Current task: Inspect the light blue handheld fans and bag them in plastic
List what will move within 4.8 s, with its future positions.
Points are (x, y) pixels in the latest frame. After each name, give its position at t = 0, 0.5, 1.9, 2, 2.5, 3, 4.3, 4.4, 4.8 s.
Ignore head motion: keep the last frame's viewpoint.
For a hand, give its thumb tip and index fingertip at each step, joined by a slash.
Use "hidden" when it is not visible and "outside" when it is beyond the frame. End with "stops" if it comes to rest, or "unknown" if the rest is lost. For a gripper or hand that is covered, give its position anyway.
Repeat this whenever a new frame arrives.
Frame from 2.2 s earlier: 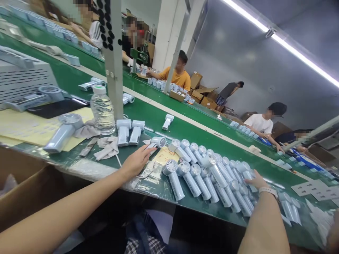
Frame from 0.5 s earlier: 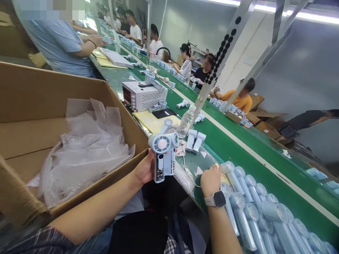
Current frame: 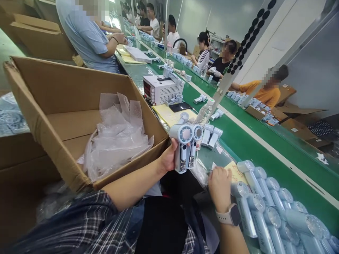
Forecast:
light blue handheld fan: (181, 145) (183, 141) (179, 146) (178, 136) (186, 144) (191, 156) (189, 152) stops
light blue handheld fan: (194, 143) (195, 138) (192, 141) (188, 137) (221, 170) (217, 170) (212, 171) stops
white charging cable: (204, 168) (194, 166) (199, 164) (201, 159) stops
left hand: (174, 139)/(189, 147) (173, 135)/(189, 146) (166, 138)/(187, 145) (172, 138)/(188, 139) (184, 145)/(194, 148) (193, 160)/(195, 158) (192, 162)/(192, 155) stops
right hand: (212, 175)/(209, 175) (185, 171)/(183, 178) (198, 173)/(193, 183) (206, 171)/(204, 178) (207, 177)/(211, 172) (211, 175)/(209, 171) (208, 178)/(207, 172) (207, 178)/(206, 173) (205, 177)/(205, 171)

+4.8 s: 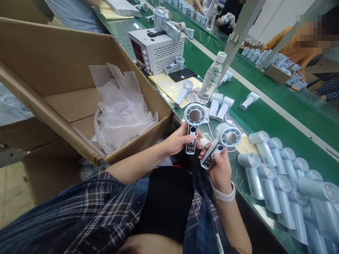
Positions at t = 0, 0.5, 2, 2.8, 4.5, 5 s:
light blue handheld fan: (193, 126) (196, 129) (199, 138) (200, 140) (180, 134) (188, 111)
light blue handheld fan: (220, 143) (222, 144) (224, 151) (220, 149) hidden (248, 146)
left hand: (198, 136)/(198, 130) (201, 140)/(196, 130) (198, 144)/(203, 135) (199, 143)/(199, 135) (189, 102)/(196, 103) (200, 96)/(210, 111)
right hand: (215, 151)/(214, 145) (215, 149)/(215, 147) (234, 152)/(222, 146) (222, 143)/(215, 141) unknown

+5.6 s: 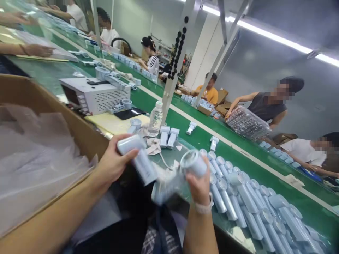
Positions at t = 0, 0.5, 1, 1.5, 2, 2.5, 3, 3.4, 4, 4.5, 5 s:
light blue handheld fan: (121, 144) (115, 147) (166, 173) hidden hidden hidden hidden hidden hidden hidden hidden
light blue handheld fan: (183, 175) (184, 168) (173, 189) hidden hidden hidden hidden hidden hidden hidden hidden
light blue handheld fan: (214, 143) (214, 143) (214, 143) (214, 143) (214, 143) (197, 143) (182, 143) (170, 143) (142, 164) (138, 147) (137, 138)
light blue handheld fan: (191, 128) (191, 128) (191, 128) (191, 128) (191, 128) (191, 128) (171, 144) (160, 152) (127, 170) (121, 153) (121, 146)
white charging cable: (165, 162) (165, 162) (165, 162) (165, 162) (165, 162) (165, 162) (165, 162) (167, 162) (169, 163) (146, 161) (135, 164)
right hand: (187, 165)/(194, 150) (191, 165)/(191, 148) (160, 196)/(176, 160) unknown

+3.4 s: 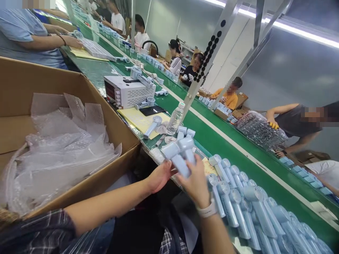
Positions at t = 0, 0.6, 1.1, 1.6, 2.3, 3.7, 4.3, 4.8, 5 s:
light blue handheld fan: (188, 150) (160, 167) (160, 150) (163, 141) (162, 142) (189, 170) (178, 171) stops
light blue handheld fan: (175, 157) (146, 171) (145, 154) (147, 149) (141, 148) (154, 159) (152, 163) stops
white charging cable: (185, 168) (184, 170) (167, 166) (162, 168) (164, 164) (170, 161) stops
left hand: (171, 164)/(179, 161) (146, 167)/(158, 167) (133, 149)/(155, 154) (132, 150)/(154, 154) (125, 143)/(149, 152) (148, 166)/(158, 164) (154, 182)/(156, 169) stops
right hand: (177, 175)/(183, 161) (193, 162)/(192, 165) (163, 179)/(160, 181) (157, 174)/(155, 186) (159, 171)/(157, 182) (187, 176)/(183, 174) (170, 184)/(169, 176) stops

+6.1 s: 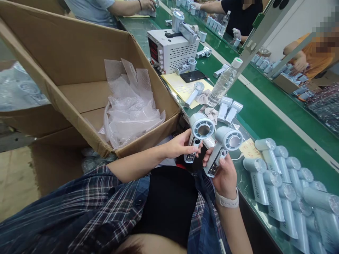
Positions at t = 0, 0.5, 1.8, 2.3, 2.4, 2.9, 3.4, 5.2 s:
light blue handheld fan: (224, 147) (227, 148) (221, 164) (218, 163) (218, 163) (222, 158) (215, 159) hidden
light blue handheld fan: (198, 136) (195, 134) (204, 150) (197, 146) (198, 146) (201, 149) (199, 149) (198, 116)
left hand: (201, 150)/(199, 142) (200, 146)/(196, 140) (200, 151)/(202, 146) (197, 142)/(202, 146) (197, 144)/(202, 144) (198, 152)/(201, 141) (198, 150)/(197, 143) (191, 125)/(185, 95)
right hand: (220, 156)/(215, 151) (224, 156)/(222, 150) (228, 166)/(216, 160) (225, 157)/(212, 162) (226, 157)/(211, 161) (232, 160)/(223, 152) (219, 153)/(214, 147) unknown

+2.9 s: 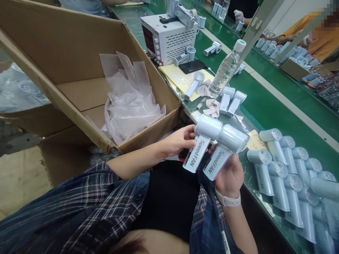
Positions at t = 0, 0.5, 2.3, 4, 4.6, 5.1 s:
light blue handheld fan: (225, 150) (217, 151) hidden (304, 190) hidden hidden
light blue handheld fan: (202, 141) (200, 141) (196, 105) (282, 176) hidden hidden
left hand: (198, 144)/(202, 133) (199, 142)/(198, 136) (188, 114)/(182, 83) (230, 151)/(238, 144) (230, 110)/(229, 109) (223, 101)/(226, 94)
right hand: (235, 152)/(225, 143) (222, 145)/(216, 140) unknown

